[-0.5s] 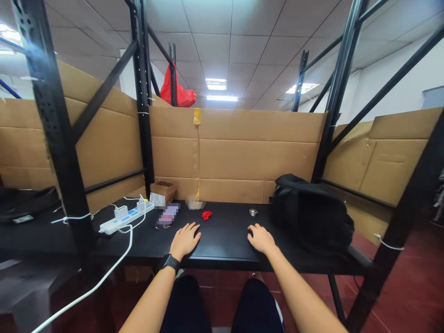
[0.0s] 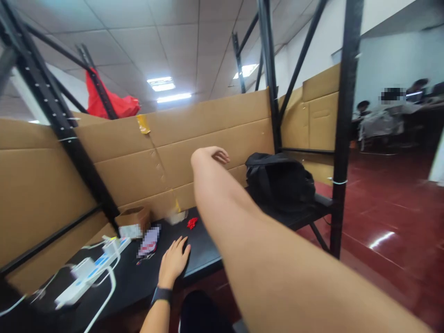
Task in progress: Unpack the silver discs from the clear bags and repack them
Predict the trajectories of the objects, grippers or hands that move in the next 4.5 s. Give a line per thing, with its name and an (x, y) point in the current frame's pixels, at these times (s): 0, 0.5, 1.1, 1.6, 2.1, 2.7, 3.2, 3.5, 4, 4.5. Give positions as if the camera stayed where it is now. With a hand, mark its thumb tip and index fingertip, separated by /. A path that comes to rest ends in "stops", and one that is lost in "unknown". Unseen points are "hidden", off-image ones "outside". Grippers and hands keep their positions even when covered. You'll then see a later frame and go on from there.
silver disc: (235, 198) (235, 198) (235, 198) (235, 198) (235, 198) (230, 195) (210, 205) stops
small red peg: hidden hidden hidden hidden hidden (193, 208) (209, 209) stops
right hand: (210, 173)/(216, 170) (209, 199)/(210, 198) (231, 207)/(229, 201) (235, 202)/(233, 197) (234, 200)/(233, 197) (229, 199)/(227, 194) (211, 210)/(211, 202) (210, 212)/(210, 204) stops

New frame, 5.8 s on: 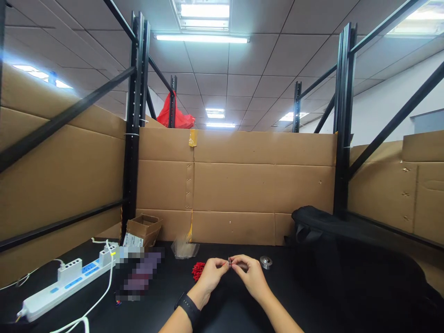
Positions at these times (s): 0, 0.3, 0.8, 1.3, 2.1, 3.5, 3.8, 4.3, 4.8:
silver disc: (230, 262) (231, 266) (236, 278) (234, 275) (241, 277) stops
silver disc: (266, 262) (266, 262) (266, 262) (266, 262) (266, 260) (230, 261) stops
small red peg: (228, 264) (230, 267) (235, 271) (238, 272) (243, 271) stops
left hand: (233, 262)/(232, 267) (233, 262)/(232, 266) (235, 278)/(236, 276) (211, 267)/(213, 258) (201, 261)/(204, 263) (228, 262)/(229, 261) (227, 262)/(229, 261) (227, 263)/(229, 262) (231, 262)/(231, 261)
right hand: (232, 265)/(232, 266) (235, 267)/(234, 271) (241, 267)/(236, 270) (241, 268)/(239, 270) (265, 263)/(264, 259) (231, 271)/(231, 255) (231, 267)/(232, 259) stops

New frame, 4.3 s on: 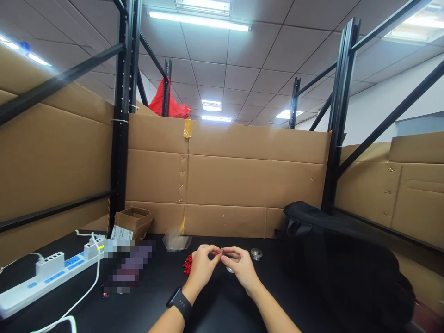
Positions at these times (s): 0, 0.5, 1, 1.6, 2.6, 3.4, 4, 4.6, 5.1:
silver disc: (221, 253) (222, 252) (221, 253) (222, 255) (223, 263) (221, 269) stops
silver disc: (256, 253) (256, 253) (256, 253) (256, 253) (256, 253) (255, 252) (256, 252) (245, 247) (254, 251)
small red peg: (220, 251) (220, 251) hidden hidden (224, 258) (224, 269) stops
left hand: (219, 254)/(221, 253) (223, 253)/(223, 252) (223, 255)/(222, 255) (223, 253)/(222, 262) (223, 252)/(223, 256) (220, 258)/(221, 260) (194, 258)/(194, 260) (203, 251)/(203, 250) (195, 254)/(196, 253)
right hand: (223, 258)/(222, 252) (223, 259)/(222, 251) (221, 259)/(222, 255) (222, 262)/(221, 258) (226, 257)/(225, 260) (256, 256)/(254, 248) (256, 254)/(255, 246) (241, 249)/(244, 246) (253, 253)/(253, 251)

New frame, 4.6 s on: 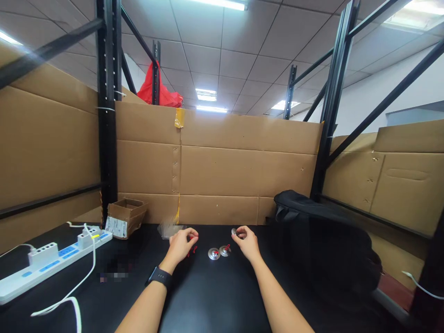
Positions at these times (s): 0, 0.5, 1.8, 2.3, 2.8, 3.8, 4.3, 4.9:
silver disc: (237, 233) (245, 237) (245, 235) (246, 234) (247, 239) stops
small clear plastic bag: hidden (170, 229) (172, 231) (169, 219) (204, 226) (219, 239) stops
left hand: (196, 238)/(197, 238) (189, 242)/(190, 241) (189, 240)/(185, 240) (177, 226)/(179, 216) (205, 233)/(208, 232) (225, 262)/(228, 254) (227, 269)/(228, 256) (225, 270)/(227, 256)
right hand: (233, 235)/(237, 233) (245, 239)/(245, 237) (242, 235)/(243, 232) (242, 234)/(243, 230) (227, 254)/(224, 248) (234, 246)/(231, 247) (235, 247)/(234, 251) (230, 247)/(228, 249)

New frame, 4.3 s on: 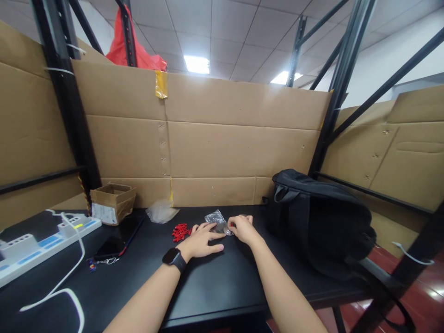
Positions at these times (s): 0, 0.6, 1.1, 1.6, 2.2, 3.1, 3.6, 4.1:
silver disc: (229, 230) (224, 229) (221, 227) (218, 228) (217, 226) (214, 226) stops
left hand: (224, 248)/(225, 235) (222, 249)/(224, 235) (222, 249)/(224, 236) (222, 248)/(225, 237) (223, 244)/(223, 232) (220, 242)/(223, 234) (217, 240)/(220, 232) (213, 238)/(219, 232)
right hand: (232, 227)/(230, 230) (226, 227)/(225, 228) (224, 229)/(224, 227) (221, 228)/(223, 223) (224, 230)/(223, 230) (226, 239)/(216, 224) (221, 233)/(215, 222) (218, 225)/(217, 222)

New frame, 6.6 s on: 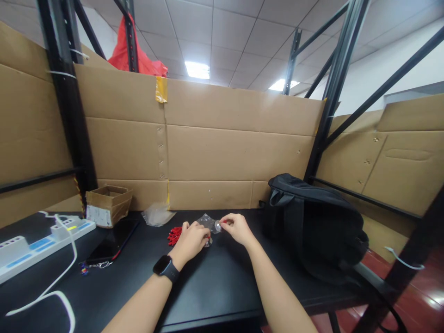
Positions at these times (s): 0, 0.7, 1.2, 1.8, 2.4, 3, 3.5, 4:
silver disc: (218, 226) (214, 235) (215, 226) (211, 226) (207, 231) (210, 230) (225, 224) (221, 229)
silver disc: (208, 240) (203, 227) (200, 220) (207, 225) (204, 230) hidden hidden hidden
small red peg: (223, 223) (217, 231) (218, 223) hidden hidden (210, 233) (228, 224) (224, 228)
small red peg: (207, 238) (201, 227) (197, 219) hidden hidden hidden hidden hidden
left hand: (206, 238)/(209, 242) (202, 223)/(204, 224) (196, 218)/(197, 218) (205, 225)/(206, 226) (201, 230)/(202, 231) (194, 224)/(199, 226) (215, 237)/(217, 231) (216, 247)/(221, 241)
right hand: (222, 224)/(219, 225) (216, 230)/(213, 231) (219, 225)/(217, 222) (211, 226)/(213, 224) (202, 237)/(203, 228) (203, 241)/(205, 227) (219, 231)/(221, 222) (218, 237)/(219, 229)

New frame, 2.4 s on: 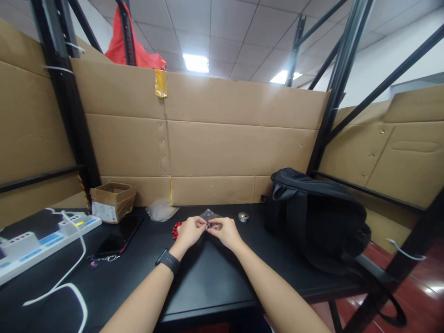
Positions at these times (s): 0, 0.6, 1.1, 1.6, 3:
silver disc: (210, 226) (214, 224) (228, 218) (224, 223) (219, 220)
small red peg: hidden (213, 227) (230, 218) (227, 223) hidden
small clear plastic bag: (209, 216) (207, 217) (211, 217) (212, 220) (214, 226)
left hand: (205, 225)/(206, 225) (197, 219)/(202, 221) (219, 231)/(220, 225) (219, 240)/(224, 235) (217, 244)/(220, 243)
right hand: (206, 231)/(207, 223) (207, 235)/(208, 222) (222, 226)/(224, 217) (222, 231)/(222, 223) (219, 226)/(221, 218)

